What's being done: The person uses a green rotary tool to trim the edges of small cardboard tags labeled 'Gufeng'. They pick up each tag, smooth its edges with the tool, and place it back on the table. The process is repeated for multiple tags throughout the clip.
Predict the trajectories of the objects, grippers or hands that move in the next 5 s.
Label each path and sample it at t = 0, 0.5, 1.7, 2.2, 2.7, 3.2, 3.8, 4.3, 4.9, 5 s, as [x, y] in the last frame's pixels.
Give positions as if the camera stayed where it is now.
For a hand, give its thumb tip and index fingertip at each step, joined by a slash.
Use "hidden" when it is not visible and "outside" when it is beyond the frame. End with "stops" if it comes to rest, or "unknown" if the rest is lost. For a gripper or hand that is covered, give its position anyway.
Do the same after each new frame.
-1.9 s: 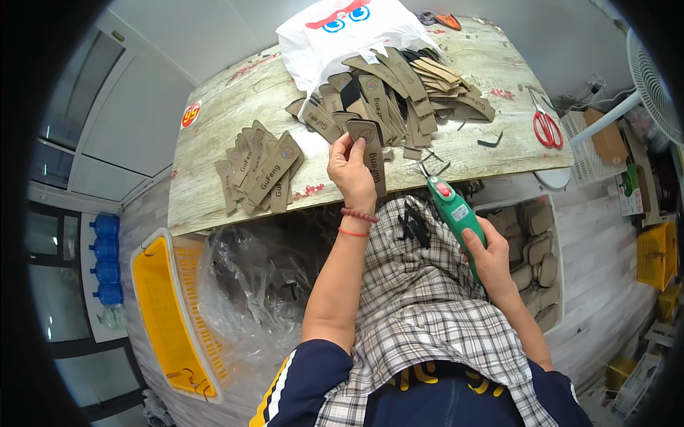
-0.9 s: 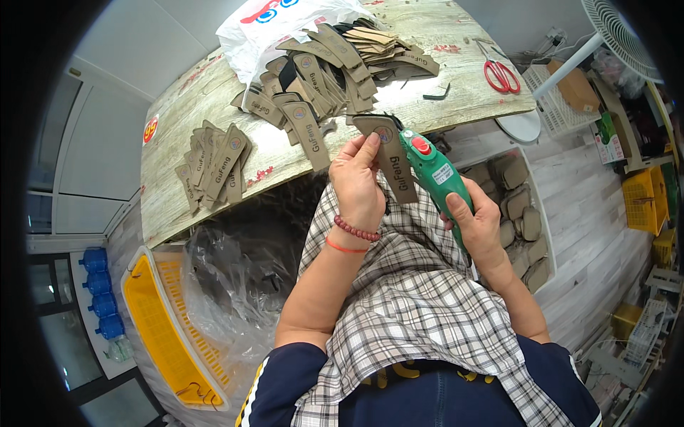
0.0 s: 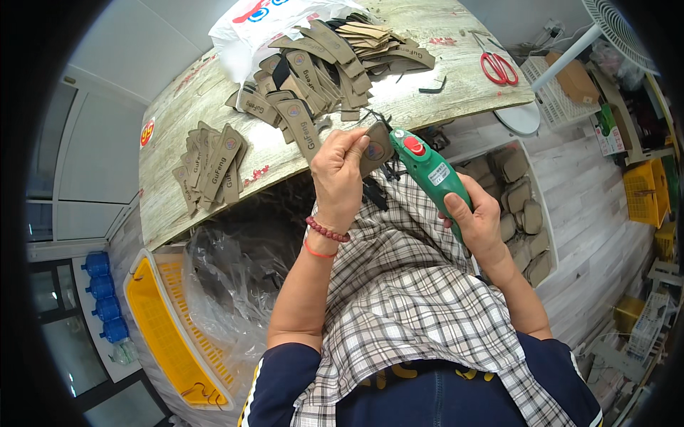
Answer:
green electric trimming tool: [432, 173] [431, 175] [429, 168] [434, 167] [427, 171] [429, 164] [431, 185] [428, 186] [423, 180] [416, 176]
brown GuFeng tag: [371, 152] [219, 140] [232, 152] stops
brown GuFeng tag: [301, 128] [301, 128] [379, 134] [386, 156] [366, 146] [342, 131] [318, 131] [322, 123] [339, 127] [340, 133]
left hand: [365, 138]/[368, 131] [217, 133]/[200, 133] [352, 110]/[355, 110] [368, 122]/[373, 122] [362, 127]/[364, 125] [313, 108]/[313, 106] [356, 142]/[359, 143] [364, 143]/[365, 143] [377, 160]/[379, 158] [376, 162]/[378, 160]
right hand: [446, 195]/[440, 179] [445, 191]/[439, 178] [440, 187]/[436, 175] [446, 185]/[440, 172] [442, 190]/[435, 178] [443, 182]/[437, 170] [443, 201]/[441, 191] [441, 204]/[440, 192] [437, 197]/[434, 185] [431, 192]/[426, 183]

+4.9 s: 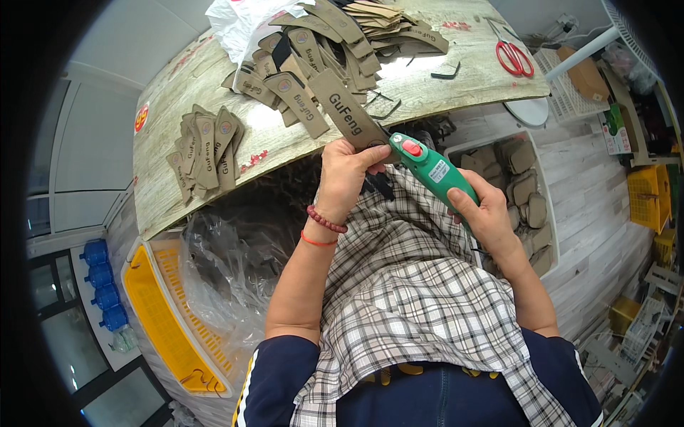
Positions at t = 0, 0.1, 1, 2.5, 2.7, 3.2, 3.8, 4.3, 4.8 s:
green electric trimming tool: [435, 172] [427, 167] [429, 159] [443, 158] [445, 156] [454, 151] [437, 175] stops
brown GuFeng tag: [346, 111] [347, 118] [206, 150] stops
brown GuFeng tag: [300, 105] [300, 105] [327, 105] [380, 128] [384, 134] [320, 87] [327, 107] [329, 104] [343, 102]
left hand: [386, 148]/[388, 145] [384, 149]/[387, 148] [299, 82]/[294, 83] [373, 109]/[375, 105] [381, 116]/[382, 113] [291, 94]/[294, 91] [364, 125]/[369, 128] [368, 125]/[369, 125] [380, 134]/[381, 135]
right hand: [449, 191]/[445, 178] [443, 186]/[437, 175] [440, 175]/[435, 164] [458, 180]/[450, 165] [459, 177]/[451, 163] [467, 173]/[458, 161] [452, 195]/[449, 182] stops

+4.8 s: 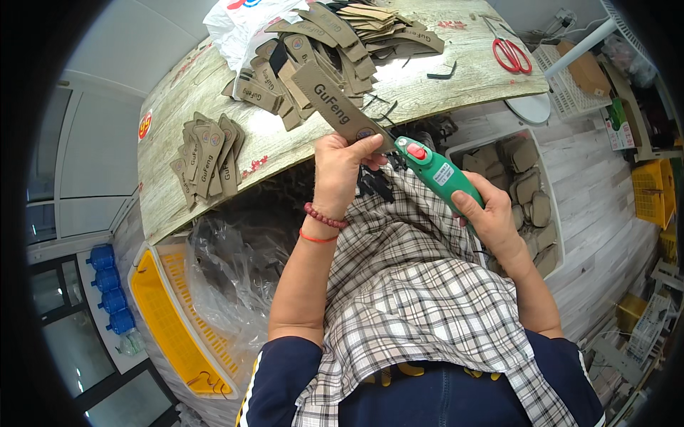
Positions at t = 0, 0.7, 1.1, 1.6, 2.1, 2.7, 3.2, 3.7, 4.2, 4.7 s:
green electric trimming tool: [438, 174] [437, 166] [436, 170] [429, 165] [431, 152] [442, 154] [442, 162] [444, 158] [442, 164] [430, 173]
brown GuFeng tag: [338, 107] [216, 160] stops
brown GuFeng tag: hidden [291, 79] [280, 54] [274, 78] [363, 116] [393, 138] [373, 123] [381, 141] [351, 107] [332, 103]
left hand: [376, 137]/[378, 138] [251, 112]/[256, 109] [287, 63]/[273, 67] [262, 75]/[268, 78] [334, 89]/[338, 89] [368, 111]/[375, 108] [364, 111]/[367, 105] [375, 127]/[376, 125] [347, 130]/[349, 128] [357, 120]/[352, 119]
right hand: [453, 193]/[450, 179] [452, 183]/[445, 173] [450, 186]/[445, 176] [444, 183]/[439, 175] [441, 171]/[437, 160] [453, 176]/[447, 162] [457, 185]/[449, 170] [461, 180]/[452, 165] [455, 184]/[449, 174] [442, 195]/[439, 184]

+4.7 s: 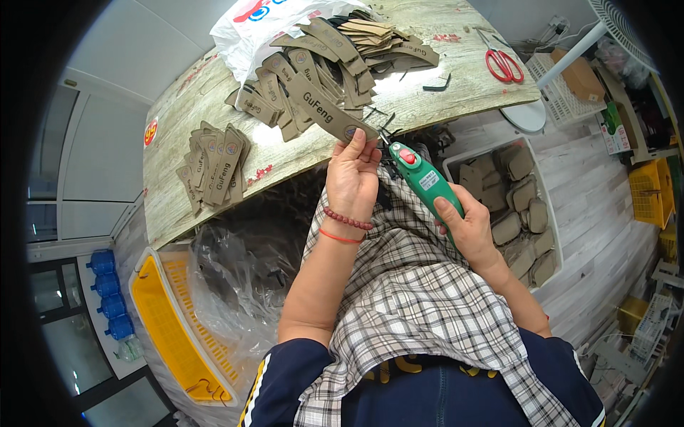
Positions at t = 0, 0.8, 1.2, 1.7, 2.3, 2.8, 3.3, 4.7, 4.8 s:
green electric trimming tool: [425, 180] [428, 173] [432, 171] [411, 146] [438, 165] [438, 165] [431, 165] stops
brown GuFeng tag: [333, 115] [225, 176] stops
brown GuFeng tag: hidden hidden [280, 60] [328, 104] [390, 141] [375, 152] [371, 147] [254, 172] [254, 172]
left hand: [357, 131]/[352, 130] [253, 117]/[258, 116] [287, 60]/[263, 67] [300, 79]/[296, 79] [365, 115]/[367, 114] [366, 124]/[370, 121] [364, 133]/[368, 130] [307, 67]/[296, 68] [306, 68]/[297, 66]
right hand: [437, 200]/[435, 190] [439, 191]/[436, 181] [440, 187]/[438, 178] [424, 168]/[423, 154] [448, 184]/[444, 170] [451, 185]/[445, 173] [446, 187]/[439, 173] [442, 186]/[437, 177] [442, 183]/[437, 174]

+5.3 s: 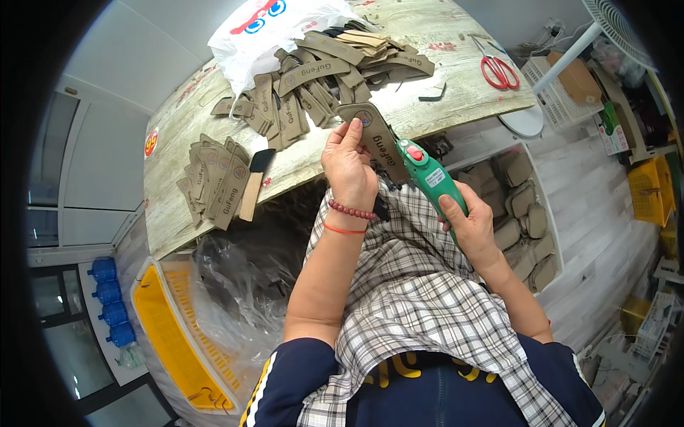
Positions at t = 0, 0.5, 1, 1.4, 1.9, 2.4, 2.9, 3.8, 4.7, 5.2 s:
brown GuFeng tag: [379, 142] [397, 159] [377, 152] [386, 163] [340, 130] [361, 120] [365, 119] [363, 124] [210, 158] [202, 184]
left hand: [353, 120]/[352, 118] [376, 135]/[375, 134] [367, 135]/[368, 129] [382, 149]/[385, 146] [349, 149]/[351, 150] [377, 146]/[379, 143] [385, 152]/[389, 149] [386, 155]/[387, 149] [240, 139]/[241, 139] [299, 89]/[278, 91]
right hand: [442, 197]/[439, 185] [450, 198]/[446, 186] [454, 202]/[447, 192] [456, 199]/[449, 188] [454, 201]/[447, 192] [445, 211]/[443, 200] [446, 206]/[441, 196] [447, 196]/[442, 185] stops

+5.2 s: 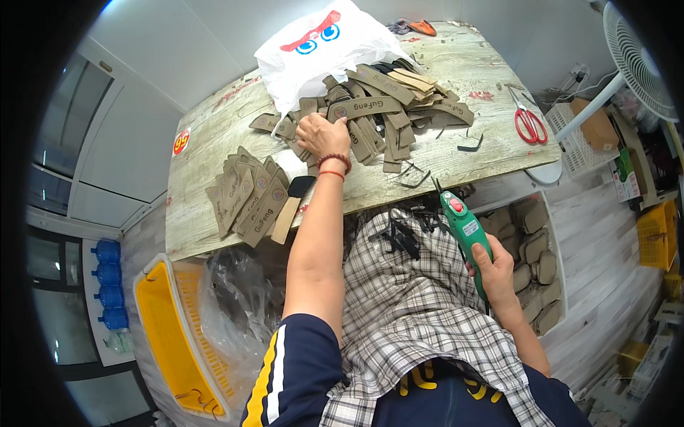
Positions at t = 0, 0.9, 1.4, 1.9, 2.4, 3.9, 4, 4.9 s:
brown GuFeng tag: [363, 107] [429, 192] [433, 210] [417, 199] [418, 210] [393, 165] [393, 165] [261, 182]
left hand: [342, 118]/[320, 117] [405, 166]/[404, 164] [416, 183]/[417, 179] [414, 181]/[415, 175] [418, 193]/[418, 190] [419, 193]/[420, 191] [420, 193]/[420, 192] [289, 156]/[295, 154]
right hand: [475, 243]/[471, 235] [478, 250]/[473, 235] [483, 248]/[475, 235] [480, 251]/[472, 241] [482, 249]/[475, 235] [483, 258]/[479, 245] [483, 259]/[479, 245] [475, 241]/[469, 233]

